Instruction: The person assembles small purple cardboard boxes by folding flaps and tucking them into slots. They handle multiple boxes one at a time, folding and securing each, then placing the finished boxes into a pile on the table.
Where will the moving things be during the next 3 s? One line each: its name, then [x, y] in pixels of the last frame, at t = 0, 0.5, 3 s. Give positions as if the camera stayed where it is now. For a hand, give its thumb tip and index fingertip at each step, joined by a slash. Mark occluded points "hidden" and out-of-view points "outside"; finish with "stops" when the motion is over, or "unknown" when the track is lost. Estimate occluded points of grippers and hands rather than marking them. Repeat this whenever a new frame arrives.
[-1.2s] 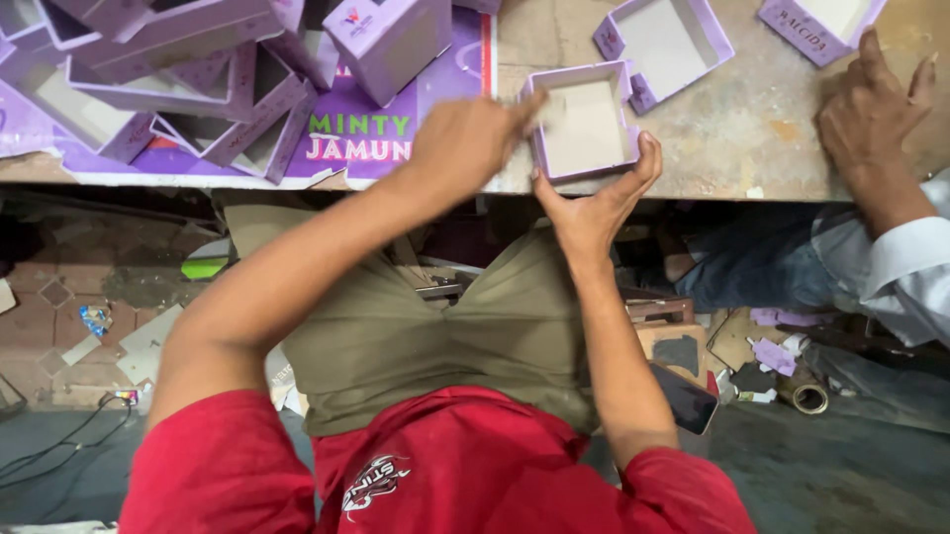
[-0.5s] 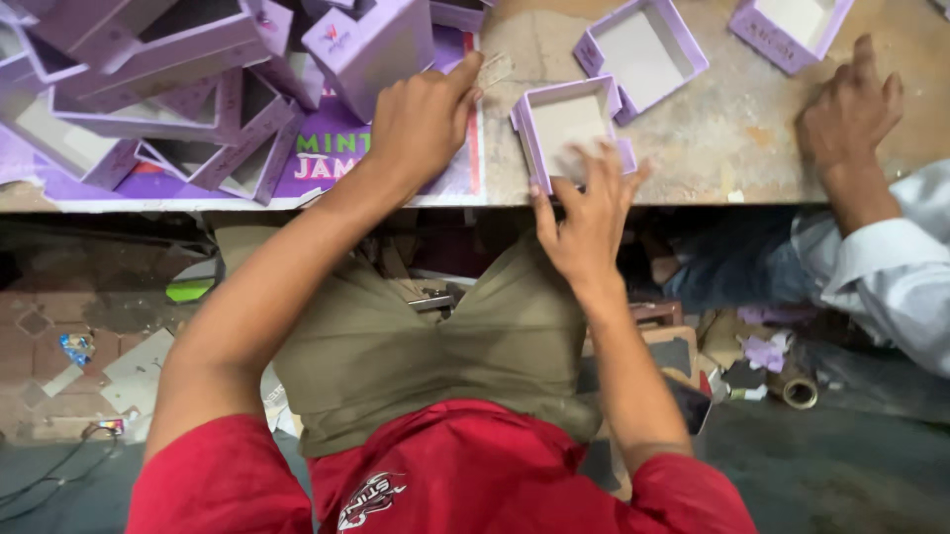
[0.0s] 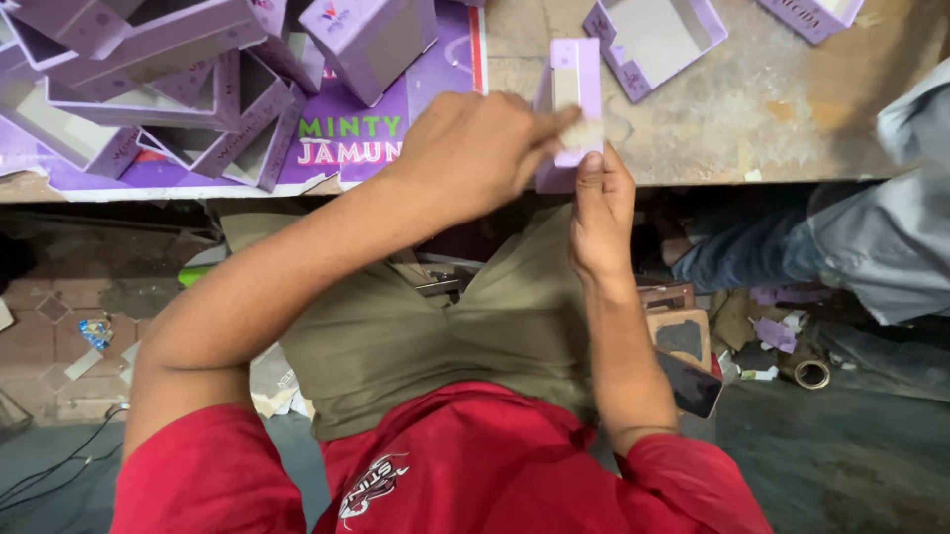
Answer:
left hand: [554, 150]/[574, 111] [538, 16]/[542, 3] [474, 106]/[457, 68]
right hand: [593, 154]/[562, 137] [587, 158]/[566, 133] outside

